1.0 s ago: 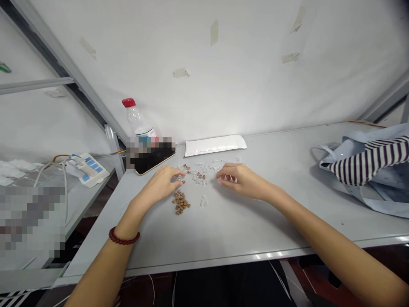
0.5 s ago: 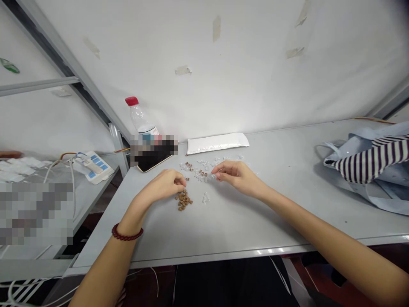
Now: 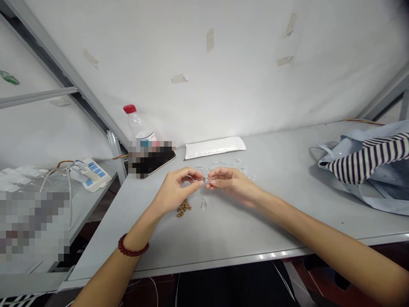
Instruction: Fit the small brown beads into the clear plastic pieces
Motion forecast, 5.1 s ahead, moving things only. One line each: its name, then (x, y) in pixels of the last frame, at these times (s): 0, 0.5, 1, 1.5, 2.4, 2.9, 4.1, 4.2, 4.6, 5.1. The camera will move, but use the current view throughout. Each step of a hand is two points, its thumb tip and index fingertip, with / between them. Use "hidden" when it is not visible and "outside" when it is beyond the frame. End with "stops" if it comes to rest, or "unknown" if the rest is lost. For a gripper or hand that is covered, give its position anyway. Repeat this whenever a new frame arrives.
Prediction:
clear plastic piece: hidden hidden hidden hidden (200, 203) (198, 190) (207, 184) (207, 183) (206, 185) (205, 187)
small brown bead: hidden hidden hidden hidden hidden (193, 186) (209, 184) stops
left hand: (202, 182)/(202, 179) (204, 180)/(204, 179) (204, 182)/(207, 182) (202, 184)/(206, 184) (173, 197)/(178, 199) (191, 187)/(192, 188) (207, 188)/(211, 181) (210, 191)/(211, 180) (209, 189)/(209, 181) (205, 190)/(205, 184)
right hand: (210, 183)/(210, 178) (207, 185)/(204, 187) (205, 185)/(205, 195) (206, 185)/(204, 190) (204, 199)/(204, 201) (211, 197)/(203, 196) (211, 186)/(209, 187) (211, 185)/(209, 186) stops

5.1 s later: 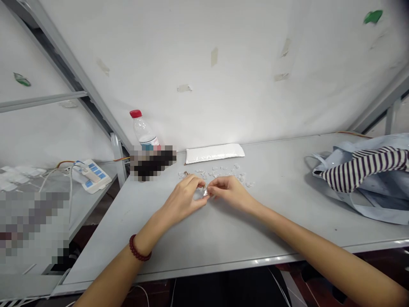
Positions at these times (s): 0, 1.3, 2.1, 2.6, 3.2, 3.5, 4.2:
clear plastic piece: hidden (197, 171) (203, 164) (204, 183) (205, 183) (205, 189) hidden
small brown bead: hidden (178, 204) (182, 194) (204, 186) (204, 184) (205, 190) hidden
left hand: (206, 194)/(205, 188) (177, 207)/(178, 204) (180, 193)/(181, 196) (203, 188)/(204, 189) (204, 188)/(203, 188) (208, 193)/(204, 193) (179, 200)/(181, 203)
right hand: (210, 188)/(208, 191) (200, 170)/(198, 174) (204, 163)/(201, 164) (206, 180)/(205, 181) (206, 181)/(205, 186) (206, 185)/(207, 197) (206, 192)/(204, 191)

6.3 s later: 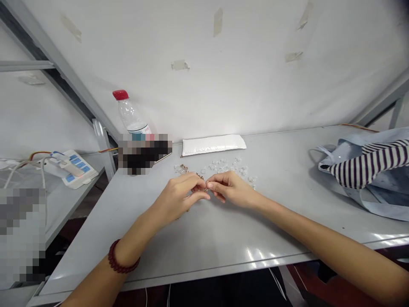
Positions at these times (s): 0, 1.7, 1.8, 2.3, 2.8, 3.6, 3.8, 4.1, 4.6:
left hand: (209, 193)/(204, 193) (183, 196)/(181, 200) (184, 191)/(182, 194) (201, 180)/(197, 180) (199, 177)/(195, 180) (202, 175)/(205, 179) (198, 172)/(202, 181) (195, 166)/(204, 178) (183, 176)/(180, 183)
right hand: (207, 184)/(208, 195) (207, 171)/(200, 175) (208, 170)/(200, 173) (205, 176)/(198, 177) (202, 179)/(191, 180) (202, 179)/(188, 180) (197, 179)/(192, 176) (202, 171)/(202, 172) (218, 159)/(213, 162)

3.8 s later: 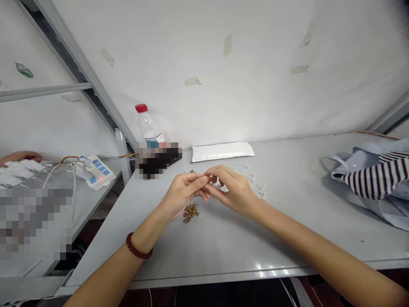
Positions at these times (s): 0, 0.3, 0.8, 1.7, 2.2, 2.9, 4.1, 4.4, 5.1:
clear plastic piece: hidden hidden hidden (222, 172) (220, 167) (207, 181) (206, 182) (205, 184) hidden
left hand: (209, 177)/(213, 186) (206, 171)/(213, 183) (194, 181)/(190, 187) (186, 206)/(192, 205) (184, 208)/(186, 212) (208, 184)/(203, 184) (209, 189)/(207, 181) (209, 188)/(208, 184) (197, 189)/(196, 193)
right hand: (208, 184)/(204, 181) (212, 176)/(212, 177) (226, 166)/(222, 168) (228, 175)/(221, 175) (221, 170)/(220, 168) (211, 181)/(209, 178) (207, 182)/(210, 181) (206, 183)/(209, 180) (235, 164)/(227, 162)

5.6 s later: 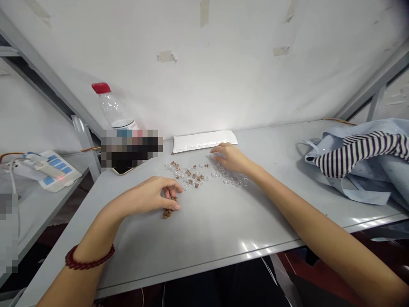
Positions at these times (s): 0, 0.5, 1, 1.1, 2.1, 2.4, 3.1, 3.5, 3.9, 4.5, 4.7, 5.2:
clear plastic piece: hidden (207, 157) (202, 160) (201, 163) (188, 175) (190, 175) (190, 177) (201, 160) hidden hidden hidden hidden
small brown bead: hidden hidden hidden hidden (187, 174) (191, 175) (190, 176) (200, 158) (200, 161) hidden hidden hidden
clear plastic piece: hidden hidden hidden hidden hidden hidden hidden hidden hidden (209, 170) (208, 167) (203, 156)
left hand: (181, 204)/(183, 195) (177, 212)/(182, 201) (178, 201)/(179, 209) (177, 199)/(179, 207) (188, 176)/(188, 171) (194, 180)/(189, 172) (194, 183)/(192, 174) (185, 177)/(183, 180) (184, 200)/(179, 197) (185, 206)/(182, 211) (185, 200)/(183, 206) (187, 170)/(187, 168)
right hand: (215, 156)/(210, 154) (212, 157)/(206, 159) (206, 158)/(203, 159) (203, 164)/(201, 163) (188, 179)/(192, 175) (190, 178)/(194, 177) (190, 182)/(193, 179) (205, 163)/(203, 164) (215, 157)/(214, 160) (216, 176)/(207, 173) (214, 172)/(206, 168) (204, 158)/(199, 154)

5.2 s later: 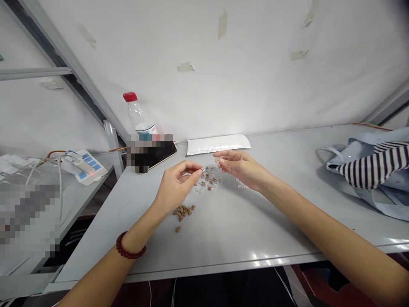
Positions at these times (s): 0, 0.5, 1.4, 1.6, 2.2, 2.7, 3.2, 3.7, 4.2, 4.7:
clear plastic piece: (217, 159) (205, 171) (203, 174) (203, 174) (211, 169) hidden hidden hidden hidden hidden
clear plastic piece: hidden hidden hidden hidden hidden hidden (230, 167) (218, 166) (208, 173) (204, 174)
small brown bead: hidden hidden hidden hidden hidden hidden hidden hidden (200, 188) (198, 174)
left hand: (203, 172)/(202, 170) (202, 171)/(203, 171) (208, 180)/(207, 172) (207, 181)/(207, 176) (204, 181)/(200, 170) (196, 212)/(192, 209) (192, 211)/(193, 214) (197, 193)/(201, 195) (203, 187)/(201, 197) (198, 173)/(200, 179)
right hand: (219, 161)/(214, 157) (208, 171)/(206, 177) (205, 171)/(204, 174) (204, 173)/(207, 176) (216, 164)/(218, 159) (229, 160)/(226, 161) (238, 174)/(231, 175) (223, 168)/(216, 166) (211, 175)/(212, 177) (207, 179)/(204, 182)

